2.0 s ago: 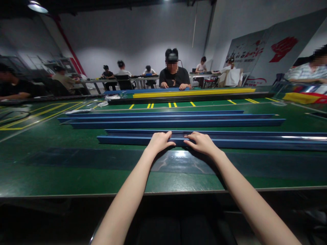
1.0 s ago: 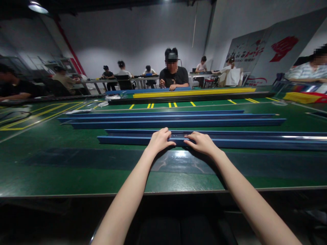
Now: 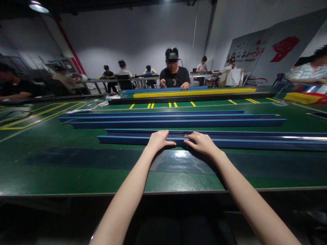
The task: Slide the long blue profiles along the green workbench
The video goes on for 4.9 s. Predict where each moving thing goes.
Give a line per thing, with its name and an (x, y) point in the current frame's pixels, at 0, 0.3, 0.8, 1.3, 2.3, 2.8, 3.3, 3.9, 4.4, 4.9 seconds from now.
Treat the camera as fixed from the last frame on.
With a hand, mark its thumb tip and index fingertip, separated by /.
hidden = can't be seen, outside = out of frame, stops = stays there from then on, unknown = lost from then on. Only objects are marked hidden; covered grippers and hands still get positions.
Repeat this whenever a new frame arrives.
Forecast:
right hand: (185, 141)/(184, 138) (185, 141)/(184, 138) (185, 141)/(184, 138) (185, 141)/(184, 138) (187, 141)/(189, 143) (187, 142)/(192, 146) (185, 144)/(190, 146) (187, 142)/(193, 146) (191, 141)/(197, 144) (186, 143)/(189, 142)

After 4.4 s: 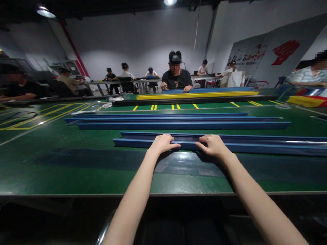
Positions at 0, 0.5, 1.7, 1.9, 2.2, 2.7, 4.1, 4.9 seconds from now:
long blue channel profile: (232, 144) (232, 144) (228, 145) (228, 145) (228, 145) (228, 145) (228, 145) (221, 143)
left hand: (181, 145)/(173, 145) (181, 145)/(174, 144) (179, 146)/(172, 144) (179, 146)/(172, 144) (179, 146)/(172, 144) (179, 146)/(172, 144) (179, 146)/(171, 144) (160, 147)/(158, 142)
right hand: (195, 143)/(201, 147) (190, 145)/(193, 144) (190, 145)/(194, 146) (189, 144)/(194, 147) (190, 145)/(194, 147) (189, 144)/(194, 147) (189, 144)/(193, 146) (174, 144)/(179, 145)

